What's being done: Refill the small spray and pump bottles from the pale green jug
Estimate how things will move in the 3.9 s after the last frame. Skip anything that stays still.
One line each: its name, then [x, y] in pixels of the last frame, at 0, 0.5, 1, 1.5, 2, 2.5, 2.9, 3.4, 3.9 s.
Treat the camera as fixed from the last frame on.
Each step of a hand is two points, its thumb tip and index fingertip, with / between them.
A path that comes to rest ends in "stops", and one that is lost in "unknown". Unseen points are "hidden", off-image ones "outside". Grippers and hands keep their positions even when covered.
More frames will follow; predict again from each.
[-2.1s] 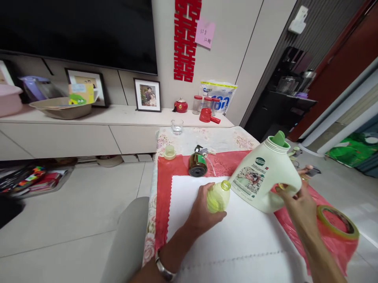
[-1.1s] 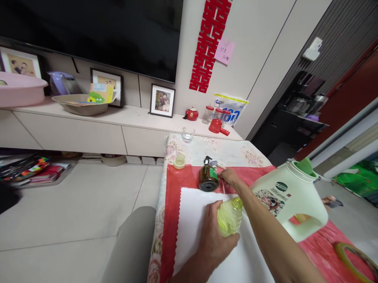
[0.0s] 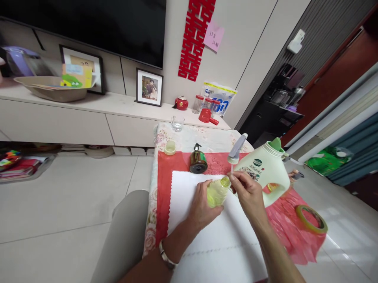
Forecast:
yellow translucent spray bottle: [217, 193] [215, 191] [220, 188] [221, 199] [222, 199] [223, 200] [223, 203] [224, 203] [221, 202]
grey trigger spray head: [236, 150] [238, 159] [230, 172] [227, 175] [227, 176] [225, 177] [228, 183] [223, 183] [220, 179]
left hand: [217, 207]/[212, 182] [221, 198]/[216, 175] [230, 179]/[229, 168] [221, 183]/[223, 171] [220, 183]/[222, 178] [220, 184]/[219, 179] [220, 188]/[217, 181] [221, 189]/[217, 182] [217, 184]/[215, 178]
right hand: [230, 175]/[228, 178] [229, 181]/[225, 181] [229, 187]/[225, 183] [227, 186]/[224, 178] [226, 187]/[221, 182] [224, 188]/[217, 182] [222, 191]/[219, 181] [224, 190]/[222, 182] [223, 190]/[221, 183]

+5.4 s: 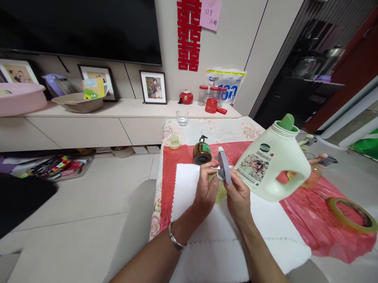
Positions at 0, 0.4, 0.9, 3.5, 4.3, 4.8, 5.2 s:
yellow translucent spray bottle: [220, 192] [220, 192] [217, 189] [326, 196] stops
grey trigger spray head: [224, 167] [224, 167] [224, 158] [357, 177] stops
left hand: [218, 176]/[218, 172] [215, 176]/[219, 171] [212, 172]/[217, 171] [219, 185]/[223, 182] [203, 154]/[207, 147] unknown
right hand: [224, 180]/[221, 171] [226, 179]/[221, 170] [221, 167]/[223, 166] unknown

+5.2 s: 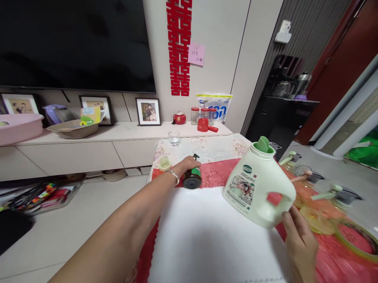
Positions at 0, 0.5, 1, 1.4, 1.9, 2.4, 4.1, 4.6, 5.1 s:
pale green detergent jug: [258, 186] [258, 186] [258, 186] [258, 186] [258, 186] [258, 186] hidden hidden [326, 259]
dark green round bottle: [192, 178] [194, 188] [201, 202] [200, 206] [197, 210] [197, 210] [209, 206] [209, 209] [210, 209]
dark pump head with tube: [196, 157] [199, 153] [202, 168] [196, 164] [167, 157] [189, 191] [185, 191] stops
left hand: [200, 163]/[197, 163] [198, 184]/[199, 169] [206, 209]/[204, 184] [212, 217]/[204, 185] [173, 187]/[178, 177] [183, 222]/[187, 200] [220, 222]/[203, 191] [220, 226]/[203, 192] [221, 227]/[204, 193]
right hand: [285, 212]/[288, 204] [278, 213]/[281, 204] [273, 213]/[277, 206] stops

